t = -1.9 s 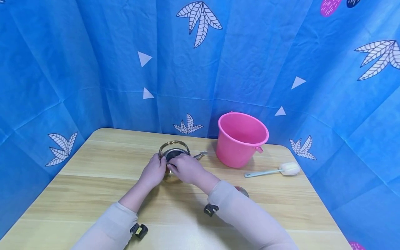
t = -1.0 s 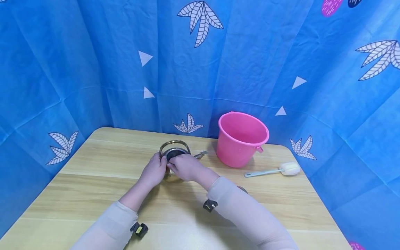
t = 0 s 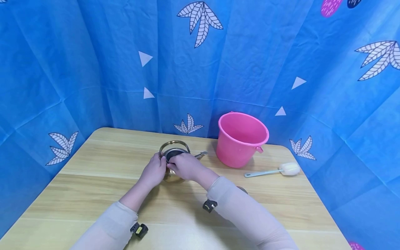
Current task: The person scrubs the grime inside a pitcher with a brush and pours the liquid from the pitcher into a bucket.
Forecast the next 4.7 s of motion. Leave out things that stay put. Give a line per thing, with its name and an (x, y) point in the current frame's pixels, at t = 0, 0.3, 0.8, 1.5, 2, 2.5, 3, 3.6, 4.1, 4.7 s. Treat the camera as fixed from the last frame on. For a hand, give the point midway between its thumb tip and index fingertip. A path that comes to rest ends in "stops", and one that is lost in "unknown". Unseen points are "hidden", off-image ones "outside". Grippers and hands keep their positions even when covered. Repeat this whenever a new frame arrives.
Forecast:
round metal tea strainer: (174, 156) (174, 155) (175, 155) (175, 153) (176, 152) (177, 152) (178, 154) (181, 156) (183, 159) (186, 163)
right hand: (166, 167) (166, 168) (166, 164) (167, 161) (168, 162) (170, 163) (171, 165) (173, 168) (177, 174) (179, 177)

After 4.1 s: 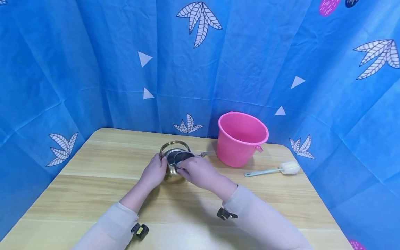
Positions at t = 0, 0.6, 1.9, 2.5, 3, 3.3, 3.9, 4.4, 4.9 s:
round metal tea strainer: (184, 159) (187, 162) (197, 169) (200, 176) (204, 180) (206, 183) (209, 186) (210, 188) (211, 190)
right hand: (178, 174) (180, 176) (190, 184) (195, 190) (199, 194) (201, 198) (204, 199) (206, 201) (207, 203)

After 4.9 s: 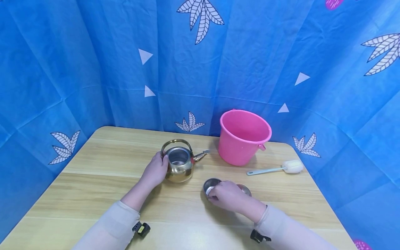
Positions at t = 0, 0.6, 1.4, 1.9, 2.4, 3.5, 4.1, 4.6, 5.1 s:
right hand: (209, 202) (209, 204) (211, 204) (211, 205) (213, 203) (214, 198) (216, 195) (222, 192) (226, 191)

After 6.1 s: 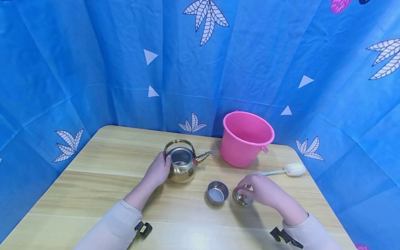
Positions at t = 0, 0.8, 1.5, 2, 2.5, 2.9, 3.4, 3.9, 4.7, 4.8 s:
right hand: (236, 193) (242, 188) (248, 183) (252, 178) (257, 176) (260, 175) (264, 175) stops

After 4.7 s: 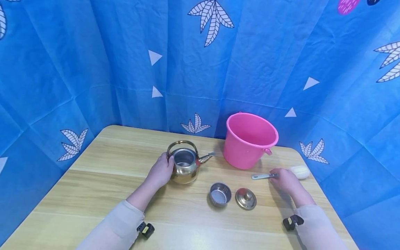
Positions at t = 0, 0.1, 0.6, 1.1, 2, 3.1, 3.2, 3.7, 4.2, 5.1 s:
sponge brush with mint green handle: (283, 174) (282, 174) (282, 174) (282, 174) (282, 175) (280, 173) (280, 173) (278, 171) (276, 169) (274, 162)
right hand: (269, 178) (269, 178) (270, 178) (269, 179) (270, 178) (268, 174) (267, 174) (268, 171) (268, 167) (268, 161)

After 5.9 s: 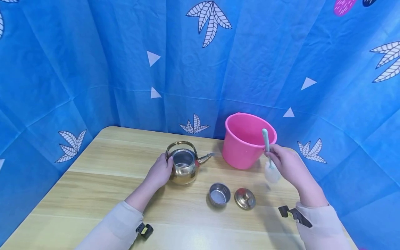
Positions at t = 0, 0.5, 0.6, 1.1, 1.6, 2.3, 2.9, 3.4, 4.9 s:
sponge brush with mint green handle: (269, 156) (264, 152) (263, 152) (254, 149) (245, 145) (235, 141) (226, 138) (214, 137) (196, 144)
right hand: (264, 155) (259, 149) (258, 149) (250, 147) (242, 144) (233, 137) (226, 132) (214, 132) (192, 142)

